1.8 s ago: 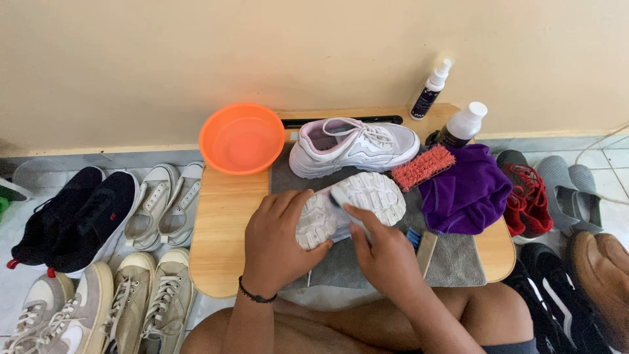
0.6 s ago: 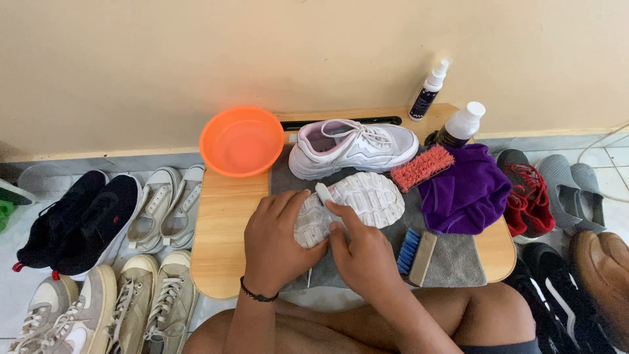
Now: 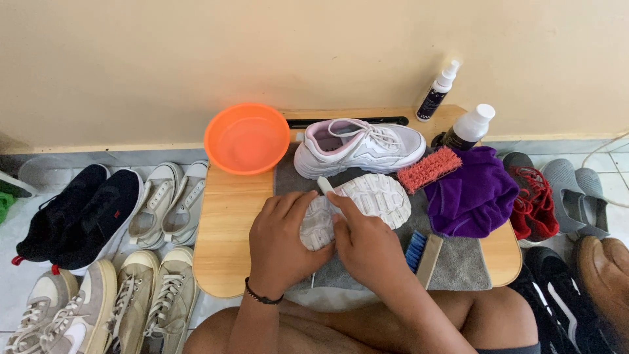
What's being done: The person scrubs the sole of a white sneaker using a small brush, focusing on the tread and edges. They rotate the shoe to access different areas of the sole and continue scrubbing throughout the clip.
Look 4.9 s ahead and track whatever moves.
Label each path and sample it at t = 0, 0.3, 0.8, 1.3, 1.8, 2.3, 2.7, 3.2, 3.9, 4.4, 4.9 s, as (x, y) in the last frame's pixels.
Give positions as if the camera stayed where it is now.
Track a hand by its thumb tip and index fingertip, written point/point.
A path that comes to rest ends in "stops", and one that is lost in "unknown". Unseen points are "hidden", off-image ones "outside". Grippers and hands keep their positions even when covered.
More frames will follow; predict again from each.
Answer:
white sneaker with pink accents: (350, 208) (349, 209) (350, 211) (350, 209) (353, 210) (356, 221) (352, 224) (361, 214) stops
small gray-white handled brush: (332, 199) (347, 215) (370, 244) (353, 206) (373, 239) (381, 237) (411, 209) (411, 197) (397, 196) (375, 214) (382, 205)
left hand: (332, 238)/(316, 194) (332, 239)/(313, 191) (332, 240)/(315, 194) (332, 237)/(315, 192) (337, 241)/(317, 196) (337, 259)/(314, 211) (349, 270)/(319, 211) (353, 249)/(329, 206) (355, 248)/(330, 205) (352, 247)/(334, 202) (351, 251)/(335, 208)
right hand: (338, 222)/(330, 196) (354, 245)/(345, 212) (377, 268)/(369, 234) (355, 231)/(350, 200) (372, 261)/(367, 223) (391, 254)/(388, 238) (416, 210)/(416, 208) (412, 197)/(423, 203) (397, 195)/(408, 204) (381, 224)/(378, 209) (385, 212)/(395, 226)

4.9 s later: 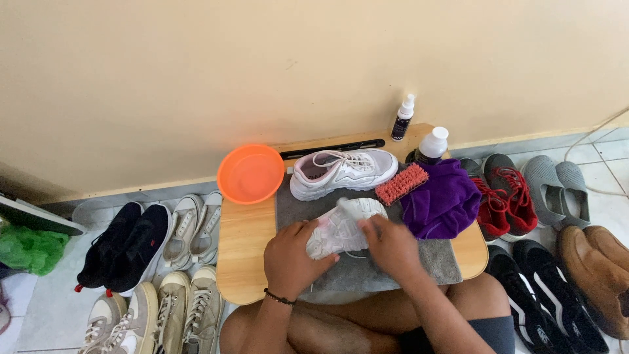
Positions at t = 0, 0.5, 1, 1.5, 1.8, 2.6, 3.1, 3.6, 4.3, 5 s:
small gray-white handled brush: (361, 218) (367, 214) (362, 231) (345, 218) (347, 211) (363, 242) (343, 213) (345, 203) (351, 222) (369, 243)
right hand: (362, 224)/(373, 234) (370, 220)/(378, 229) (367, 241)/(359, 222) (349, 226)/(341, 206) (351, 217)/(343, 199) (369, 253)/(362, 231) (348, 223)/(342, 203) (351, 210)/(342, 192) (363, 236)/(349, 216) (376, 255)/(360, 235)

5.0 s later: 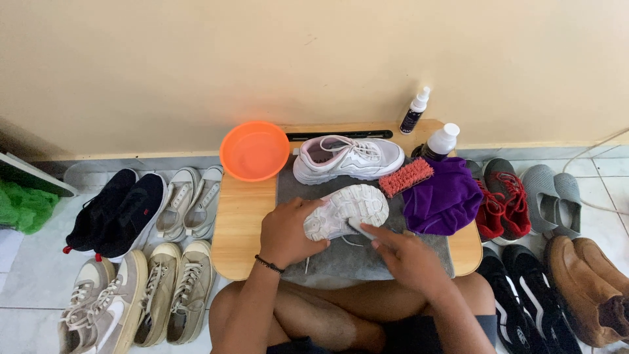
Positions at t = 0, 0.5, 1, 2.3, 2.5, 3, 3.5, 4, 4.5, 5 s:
small gray-white handled brush: (370, 233) (372, 212) (361, 222) (385, 207) (345, 217) (355, 228) (345, 207) (353, 227) (342, 199) (359, 236)
right hand: (375, 246)/(361, 225) (372, 215)/(377, 212) (358, 224)/(367, 218) (377, 209)/(386, 207) (338, 218)/(347, 215) (352, 232)/(362, 229) (338, 211)/(356, 205) (348, 230)/(365, 225) (336, 202)/(353, 199) (352, 239)/(372, 237)

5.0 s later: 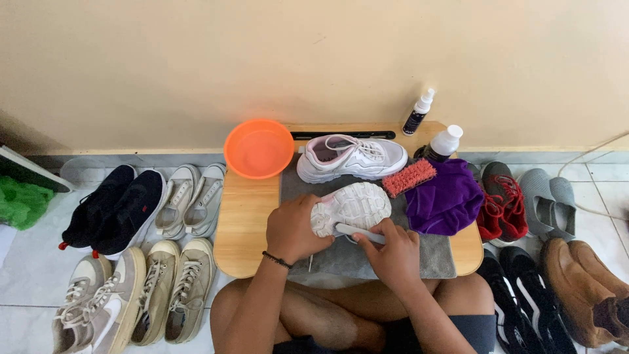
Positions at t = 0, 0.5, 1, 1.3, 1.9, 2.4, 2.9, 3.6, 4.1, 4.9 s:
small gray-white handled brush: (363, 234) (347, 197) (361, 237) (358, 223) (349, 205) (361, 231) (349, 192) (352, 238) (334, 200) (336, 205)
right hand: (356, 237)/(376, 235) (339, 198)/(357, 196) (354, 241)/(372, 238) (352, 226)/(371, 224) (344, 208)/(362, 206) (353, 234)/(372, 231) (344, 195)/(360, 194) (356, 252)/(354, 231) (340, 211)/(333, 193) (340, 219)/(336, 199)

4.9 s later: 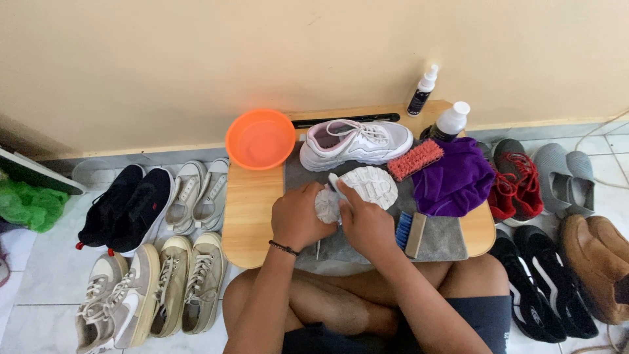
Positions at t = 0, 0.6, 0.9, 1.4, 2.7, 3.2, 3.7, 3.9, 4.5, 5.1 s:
white sneaker with pink accents: (349, 196) (347, 204) (344, 208) (343, 201) (345, 202) (345, 200) (344, 198) (346, 197) (345, 195) (342, 192)
small gray-white handled brush: (340, 192) (344, 204) (357, 212) (357, 206) (370, 218) (369, 210) (359, 228) (357, 215) (354, 222) (353, 214)
left hand: (338, 225)/(322, 192) (338, 233)/(323, 201) (338, 235)/(324, 207) (332, 229)/(323, 204) (336, 228)/(317, 205) stops
right hand: (344, 206)/(339, 185) (346, 221)/(340, 197) (356, 223)/(350, 202) (353, 220)/(348, 196) (366, 224)/(373, 223) (365, 216)/(375, 216) (357, 237)/(363, 235) (354, 222)/(361, 220) (352, 231)/(359, 230) (350, 221)/(359, 219)

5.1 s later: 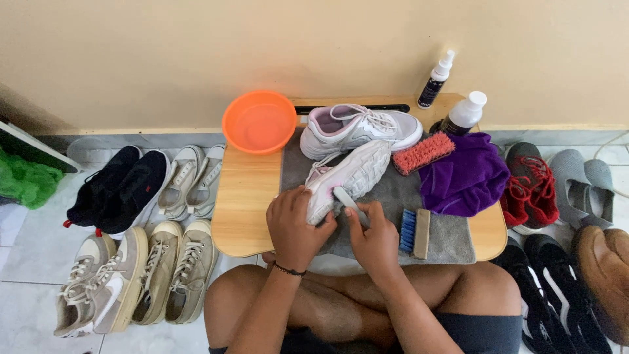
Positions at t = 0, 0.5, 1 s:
small gray-white handled brush: (353, 206) (436, 190) (443, 202)
left hand: (328, 214)/(310, 192) (341, 210)/(314, 188) (313, 184)/(310, 177)
right hand: (348, 212)/(358, 211) (434, 199)/(440, 193) (484, 173)/(496, 171)

